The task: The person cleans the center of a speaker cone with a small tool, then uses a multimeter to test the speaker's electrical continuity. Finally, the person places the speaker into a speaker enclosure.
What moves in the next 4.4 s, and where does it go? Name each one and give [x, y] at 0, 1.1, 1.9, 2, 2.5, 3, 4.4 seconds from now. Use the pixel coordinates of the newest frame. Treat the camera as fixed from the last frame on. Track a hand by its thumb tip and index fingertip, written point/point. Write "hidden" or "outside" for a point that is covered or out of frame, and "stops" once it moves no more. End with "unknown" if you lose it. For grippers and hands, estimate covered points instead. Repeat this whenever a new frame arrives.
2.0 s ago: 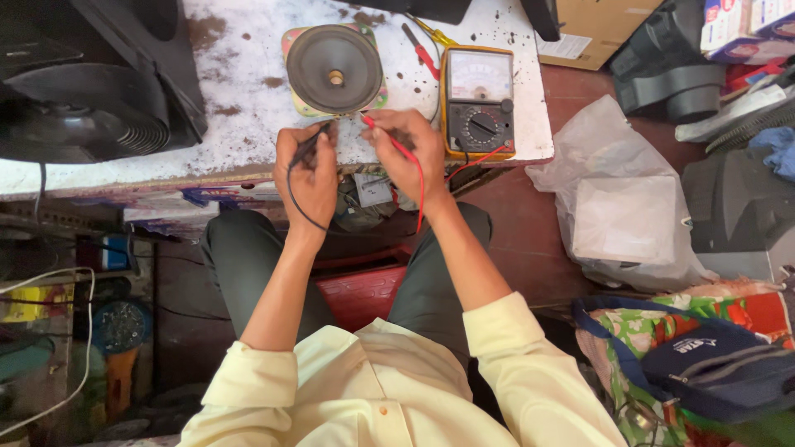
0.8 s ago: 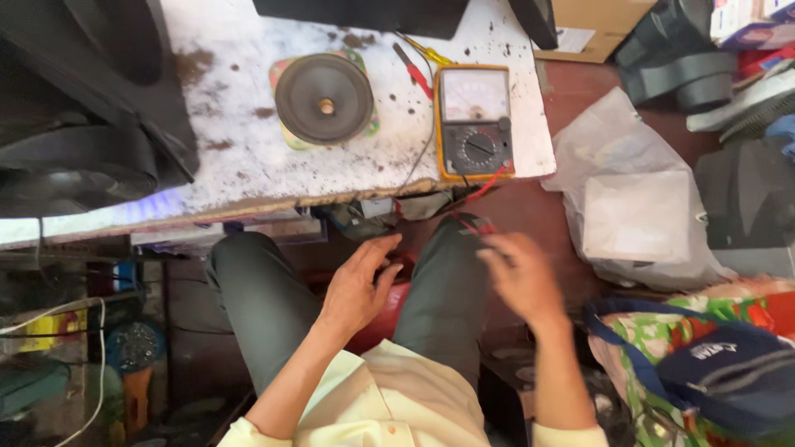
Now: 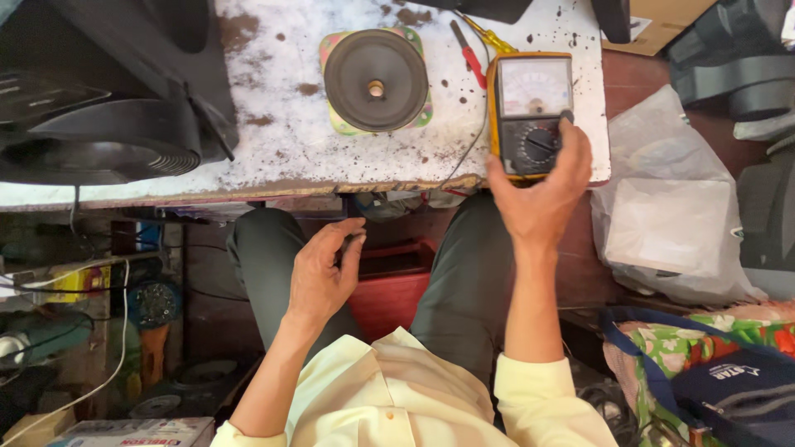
round speaker driver: [376, 82] [372, 78] [382, 106] [383, 107] [383, 120] [380, 119] [386, 139]
yellow analog multimeter: [532, 115] [579, 132] stops
left hand: [359, 239]/[358, 222] [346, 77]/[335, 74] [351, 100]/[364, 129] [356, 100]/[367, 128] [363, 131]/[369, 120] [356, 129]/[365, 118] [361, 148]/[364, 133]
right hand: [494, 158]/[565, 121] [471, 131]/[473, 118] [417, 99]/[405, 109] [411, 99]/[405, 109] [418, 118]/[410, 107] [415, 122]/[408, 107] [413, 153]/[410, 130]

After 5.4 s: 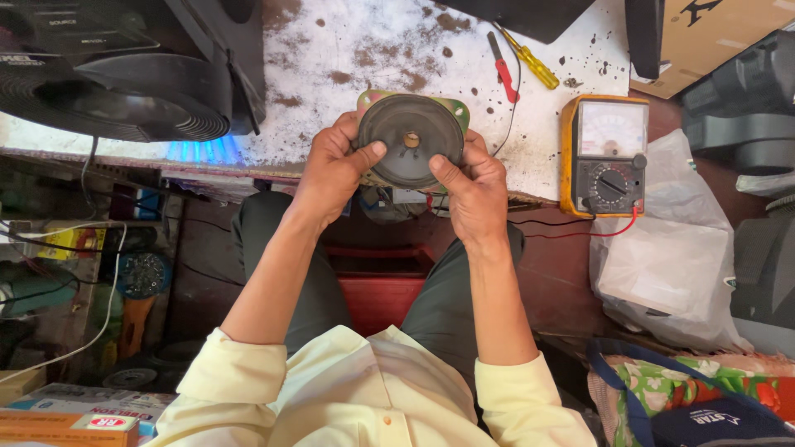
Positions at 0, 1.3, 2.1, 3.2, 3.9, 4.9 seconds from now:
round speaker driver: [411, 140] [414, 136] [417, 119] [412, 117] [406, 118] [397, 123]
left hand: [384, 147]/[393, 126] [385, 146]/[391, 131] [389, 117]/[400, 122] [383, 114]/[393, 122] [366, 111]/[375, 117] [395, 114]/[392, 92]
right hand: [434, 161]/[435, 142] [436, 157]/[434, 143] [449, 128]/[441, 123] [447, 124]/[442, 125] [472, 199]/[472, 220] [486, 176]/[482, 178]

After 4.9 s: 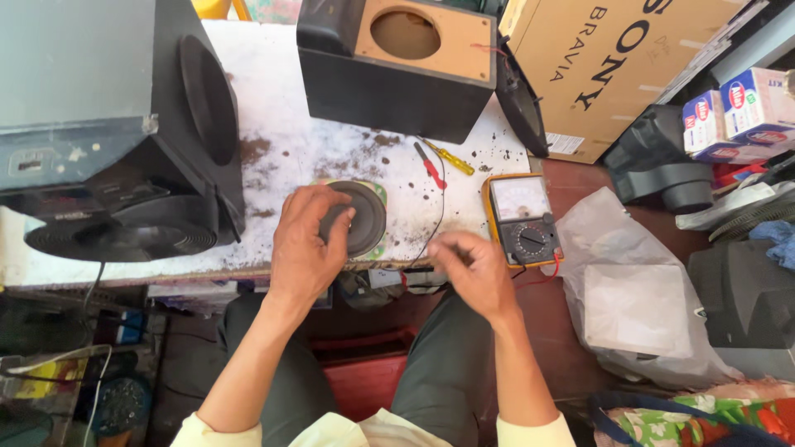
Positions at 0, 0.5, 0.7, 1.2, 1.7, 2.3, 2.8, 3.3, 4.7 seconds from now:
black speaker enclosure with wooden front: [397, 65] [397, 65] [397, 65] [397, 65] [397, 65] [397, 65] [397, 65] [397, 65] [414, 38]
left hand: [349, 214]/[344, 199] [383, 270]/[340, 177] [383, 280]/[351, 176] [389, 276]/[352, 176] [389, 273]/[359, 176] [389, 267]/[362, 171] [391, 270]/[362, 174] [391, 271]/[361, 176] [383, 49]/outside
right hand: [434, 249]/[432, 251] [399, 238]/[398, 233] [396, 241]/[395, 238] [456, 17]/[463, 5] [448, 25]/[456, 21] [454, 29]/[462, 32] outside/[518, 4] [500, 50]/[508, 53] [434, 100]/[434, 60]

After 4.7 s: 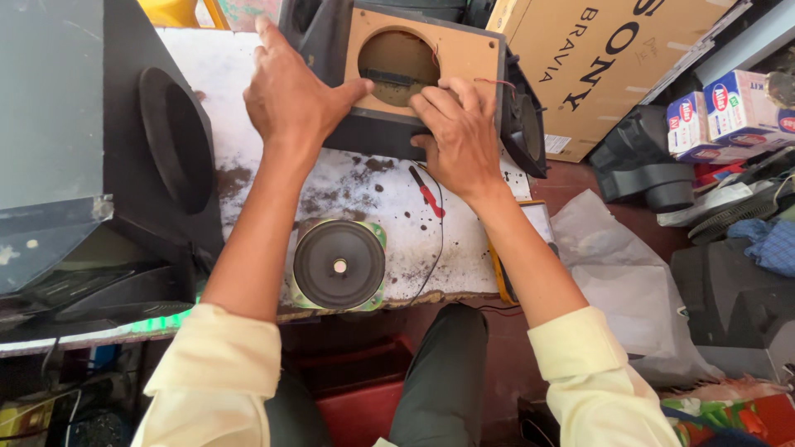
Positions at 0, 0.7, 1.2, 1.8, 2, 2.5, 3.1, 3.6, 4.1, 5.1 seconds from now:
black speaker enclosure with wooden front: [391, 77] [394, 104] [390, 115] [386, 113] [383, 115] [385, 121] [382, 121] [380, 113] [380, 88] [385, 94]
thin red speaker wire: [435, 57] [435, 57] [435, 57] [435, 57] hidden hidden hidden [341, 139] [348, 97] [370, 44]
left hand: [357, 89]/[257, 29] [349, 142]/[267, 107] [345, 156]/[271, 126] [344, 154]/[274, 132] [341, 156]/[268, 134] [337, 163]/[266, 142] [337, 162]/[270, 149] [337, 154]/[269, 140] [347, 99]/[274, 71] [360, 55]/[361, 48]
right hand: [417, 141]/[415, 101] [482, 152]/[478, 137] [476, 163]/[476, 153] [471, 152]/[465, 147] [377, 135]/[372, 127] [373, 141]/[372, 143] [370, 151]/[363, 152] [391, 128]/[379, 126] [373, 75]/[380, 80] [399, 56]/[392, 36]

